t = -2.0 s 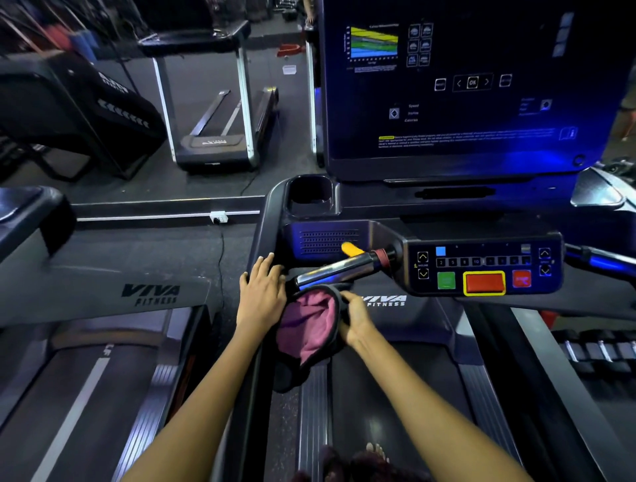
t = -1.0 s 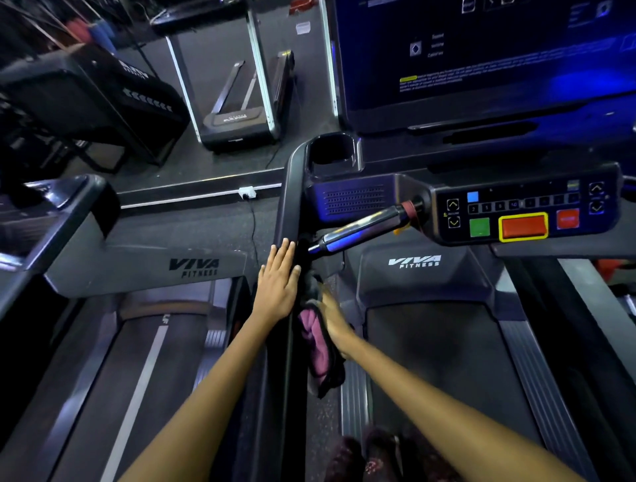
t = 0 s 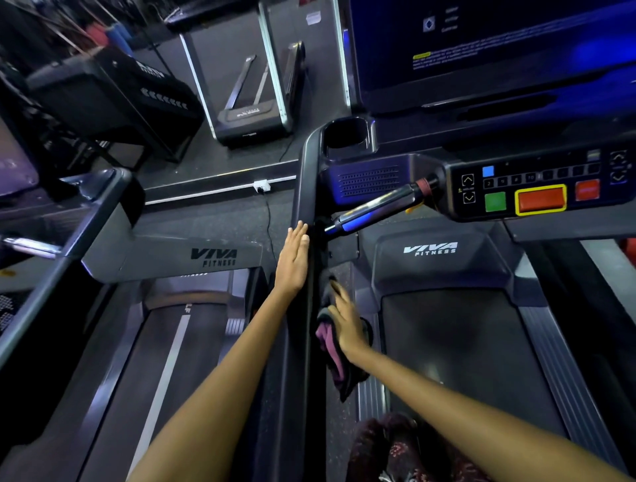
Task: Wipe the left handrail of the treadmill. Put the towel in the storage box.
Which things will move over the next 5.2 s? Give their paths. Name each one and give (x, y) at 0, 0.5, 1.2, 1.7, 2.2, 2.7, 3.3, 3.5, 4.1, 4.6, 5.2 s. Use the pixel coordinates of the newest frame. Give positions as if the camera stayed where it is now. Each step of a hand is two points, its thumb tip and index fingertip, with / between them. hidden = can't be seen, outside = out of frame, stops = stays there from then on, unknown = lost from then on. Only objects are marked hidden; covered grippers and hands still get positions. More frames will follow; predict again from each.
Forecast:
gray and pink towel: (340, 348) (331, 306) (334, 247) (337, 254) (339, 260) (339, 281) (337, 356) (341, 387) outside outside outside
left hand: (306, 238)/(304, 225) (277, 247)/(276, 246) (326, 293)/(280, 277) (322, 303)/(279, 283) (332, 338)/(284, 318) (342, 360)/(287, 333) (358, 451)/(299, 435) outside outside outside outside
right hand: (329, 309)/(329, 285) (312, 288)/(302, 270) (298, 240)/(292, 235) (299, 250)/(294, 245) (304, 260)/(294, 254) (304, 286)/(291, 278) (303, 386)/(286, 369) (302, 424)/(285, 403) outside outside outside

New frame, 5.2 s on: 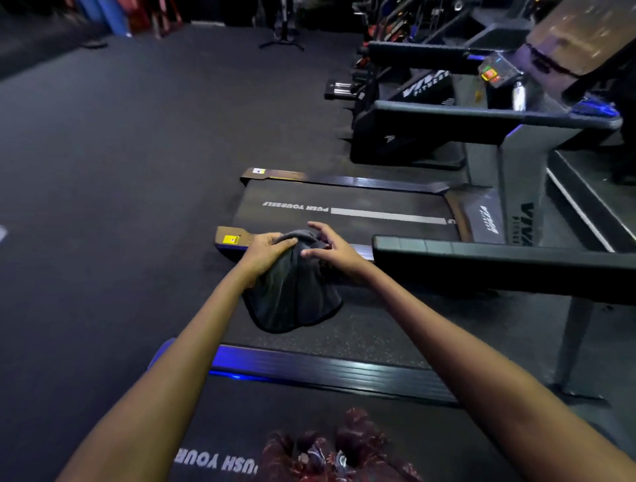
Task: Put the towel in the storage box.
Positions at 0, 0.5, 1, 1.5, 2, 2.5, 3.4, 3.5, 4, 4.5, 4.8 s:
gray and pink towel: (293, 284) (263, 302) (178, 356) (59, 405) outside outside outside outside outside outside outside
left hand: (294, 241)/(297, 245) (231, 279)/(258, 278) (164, 363)/(120, 321) (35, 394)/outside outside outside outside outside outside outside outside
right hand: (301, 259)/(305, 232) (271, 268)/(277, 260) (219, 306)/(218, 303) (54, 396)/(30, 382) outside outside outside outside outside outside outside

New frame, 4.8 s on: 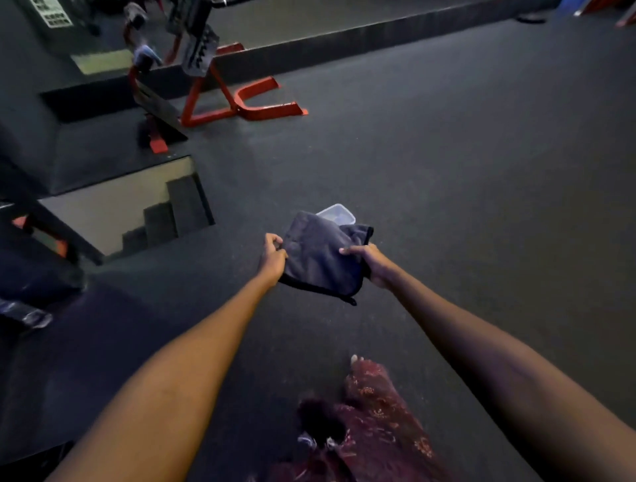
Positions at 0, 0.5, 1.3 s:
gray and pink towel: (322, 255) (335, 187) (334, 187)
left hand: (279, 259)/(280, 245) (308, 183)/(315, 182) (320, 193)/(322, 189)
right hand: (336, 256)/(337, 244) (350, 185)/(349, 175) (343, 186)/(345, 185)

